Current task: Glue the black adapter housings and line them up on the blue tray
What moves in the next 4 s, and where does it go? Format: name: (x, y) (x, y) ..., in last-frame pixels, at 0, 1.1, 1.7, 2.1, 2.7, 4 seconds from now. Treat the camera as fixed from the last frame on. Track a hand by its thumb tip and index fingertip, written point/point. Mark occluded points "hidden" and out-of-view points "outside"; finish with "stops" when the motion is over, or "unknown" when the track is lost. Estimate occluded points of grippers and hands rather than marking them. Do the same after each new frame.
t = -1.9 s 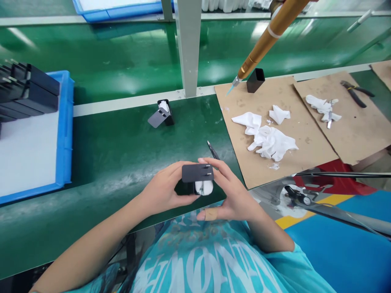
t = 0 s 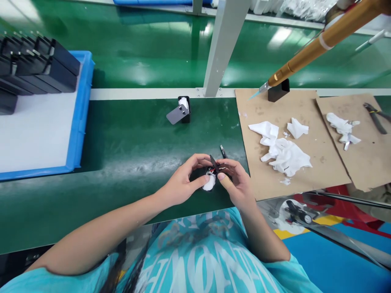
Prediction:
black adapter housing with plug cover: (206, 175) (211, 180) (207, 180) (208, 187) stops
left hand: (210, 176)/(212, 161) (212, 198)/(217, 165) (211, 192)/(214, 167) (215, 199)/(216, 171) (215, 200)/(217, 175) (209, 194)/(215, 172)
right hand: (219, 174)/(217, 162) (215, 177)/(214, 162) (237, 163)/(230, 169) (218, 172)/(217, 171) (210, 181)/(211, 179) (275, 126)/(276, 136)

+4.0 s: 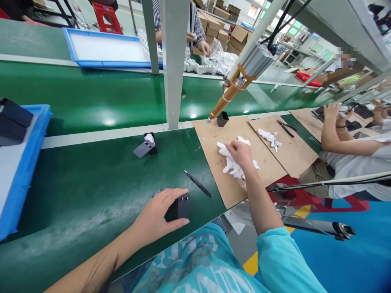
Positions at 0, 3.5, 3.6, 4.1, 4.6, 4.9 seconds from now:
white wiping cloth: hidden (105, 185) (115, 190) (208, 177) (181, 208) (183, 205)
right hand: (226, 144)/(229, 152) (117, 164)/(118, 157) (124, 174)/(116, 163) (207, 177)/(207, 180) (187, 215)/(180, 211) (188, 212)/(183, 209)

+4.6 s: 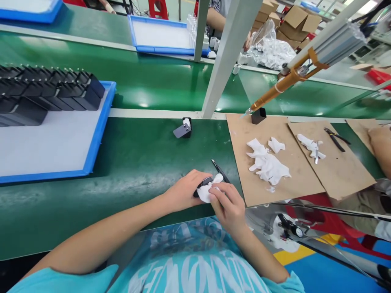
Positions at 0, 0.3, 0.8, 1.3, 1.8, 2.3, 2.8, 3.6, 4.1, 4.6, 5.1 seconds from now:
black adapter housing with plug cover: (203, 186) (202, 188) (206, 184) (204, 189) (202, 189) (201, 184) (206, 184) (204, 185) (199, 180) (202, 184) (221, 190)
white wiping cloth: (208, 190) (208, 189) (211, 188) (226, 190) (210, 191) (211, 192) (212, 191) (230, 193) (206, 185) (207, 187) (230, 174)
left hand: (208, 199)/(213, 179) (203, 208)/(214, 180) (198, 185)/(205, 164) (207, 195)/(218, 182) (207, 193)/(214, 185) (208, 188)/(215, 180) (201, 171)/(206, 167) (203, 179)/(210, 180) (205, 178)/(209, 172) (195, 160)/(198, 159) (203, 176)/(204, 168)
right hand: (214, 197)/(207, 192) (212, 196)/(208, 192) (219, 197)/(216, 193) (231, 196)/(230, 194) (216, 199)/(211, 193) (215, 199)/(209, 191) (217, 199)/(213, 194) (239, 197)/(234, 194) (209, 193)/(205, 186) (214, 195)/(212, 189) (225, 185)/(230, 178)

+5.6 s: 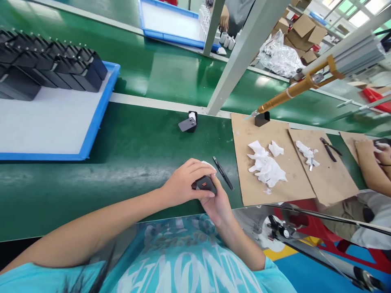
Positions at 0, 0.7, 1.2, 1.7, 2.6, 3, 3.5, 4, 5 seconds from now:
black adapter housing with plug cover: (205, 186) (210, 182) (206, 187) (202, 181) (200, 179) (203, 179) (203, 178) (203, 178) (191, 159)
white wiping cloth: (209, 166) (217, 195) (242, 183) (206, 172) (209, 173) (219, 169) (216, 175) (222, 173) (223, 178)
left hand: (215, 196)/(216, 174) (197, 160)/(203, 150) (210, 205)/(213, 166) (206, 191)/(209, 158) (204, 190)/(211, 156) (195, 181)/(211, 154) (202, 172)/(212, 166) (201, 171)/(204, 174) (188, 141)/(197, 148)
right hand: (211, 173)/(203, 170) (205, 197)/(206, 187) (242, 187)/(240, 186) (203, 180)/(200, 176) (208, 183)/(204, 178) (219, 176)/(214, 173) (216, 181)/(214, 178) (226, 176)/(226, 175) (225, 182)/(222, 171)

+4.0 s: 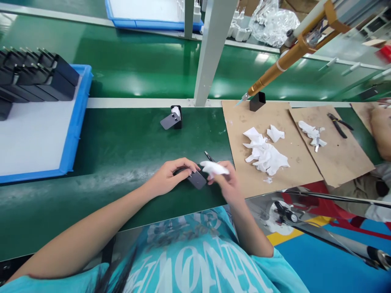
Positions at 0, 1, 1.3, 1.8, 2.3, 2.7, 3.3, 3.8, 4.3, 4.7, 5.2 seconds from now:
black adapter housing with plug cover: (193, 177) (177, 158) (180, 162) (173, 154) (171, 154) (178, 154) (174, 157) (170, 147) (147, 132) (150, 151) (150, 151)
white wiping cloth: (214, 168) (215, 173) (194, 157) (193, 168) (183, 147) (202, 153) (187, 149) (206, 151) (200, 136) (196, 138) (195, 136)
left hand: (190, 170)/(195, 172) (170, 140)/(184, 145) (174, 144)/(185, 148) (163, 138)/(174, 140) (171, 144)/(175, 142) (175, 144)/(179, 146) (177, 148)/(179, 148) (167, 138)/(170, 138) (146, 123)/(147, 119) (157, 155)/(166, 143) (156, 156)/(159, 149)
right hand: (217, 172)/(219, 170) (218, 177)/(214, 167) (204, 162)/(190, 156) (189, 173)/(184, 166) (178, 162)/(168, 156) (196, 166)/(184, 164) (181, 158)/(176, 157) (202, 153)/(199, 137) (193, 150)/(195, 135) (207, 144)/(201, 143) (198, 141)/(195, 142)

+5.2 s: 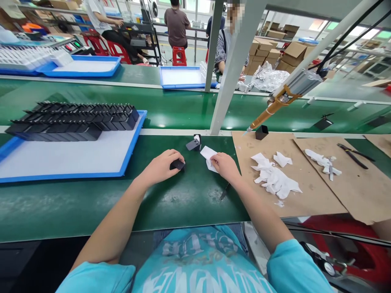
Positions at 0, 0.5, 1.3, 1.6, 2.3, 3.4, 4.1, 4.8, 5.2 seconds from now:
black adapter housing with plug cover: (177, 164) (182, 169) (182, 167) (182, 170) (183, 165) (185, 167) stops
white wiping cloth: (210, 157) (203, 170) (204, 171) (207, 172) (207, 171) (194, 174) stops
gold glue dispenser gun: (278, 103) (278, 103) (278, 103) (278, 103) (278, 103) (265, 114) (239, 124) (238, 123) (234, 121)
left hand: (181, 168)/(183, 164) (179, 166)/(180, 164) (184, 171)/(184, 169) (172, 169)/(175, 168) (184, 170)/(183, 161) (187, 170)/(186, 163) (188, 175)/(187, 167) stops
right hand: (212, 161)/(210, 162) (203, 167)/(202, 164) (201, 172)/(204, 176) (205, 168)/(200, 168) (208, 166)/(211, 164) (249, 119)/(258, 116) (216, 138)/(218, 132) (217, 136)/(216, 135) (215, 138)/(212, 128)

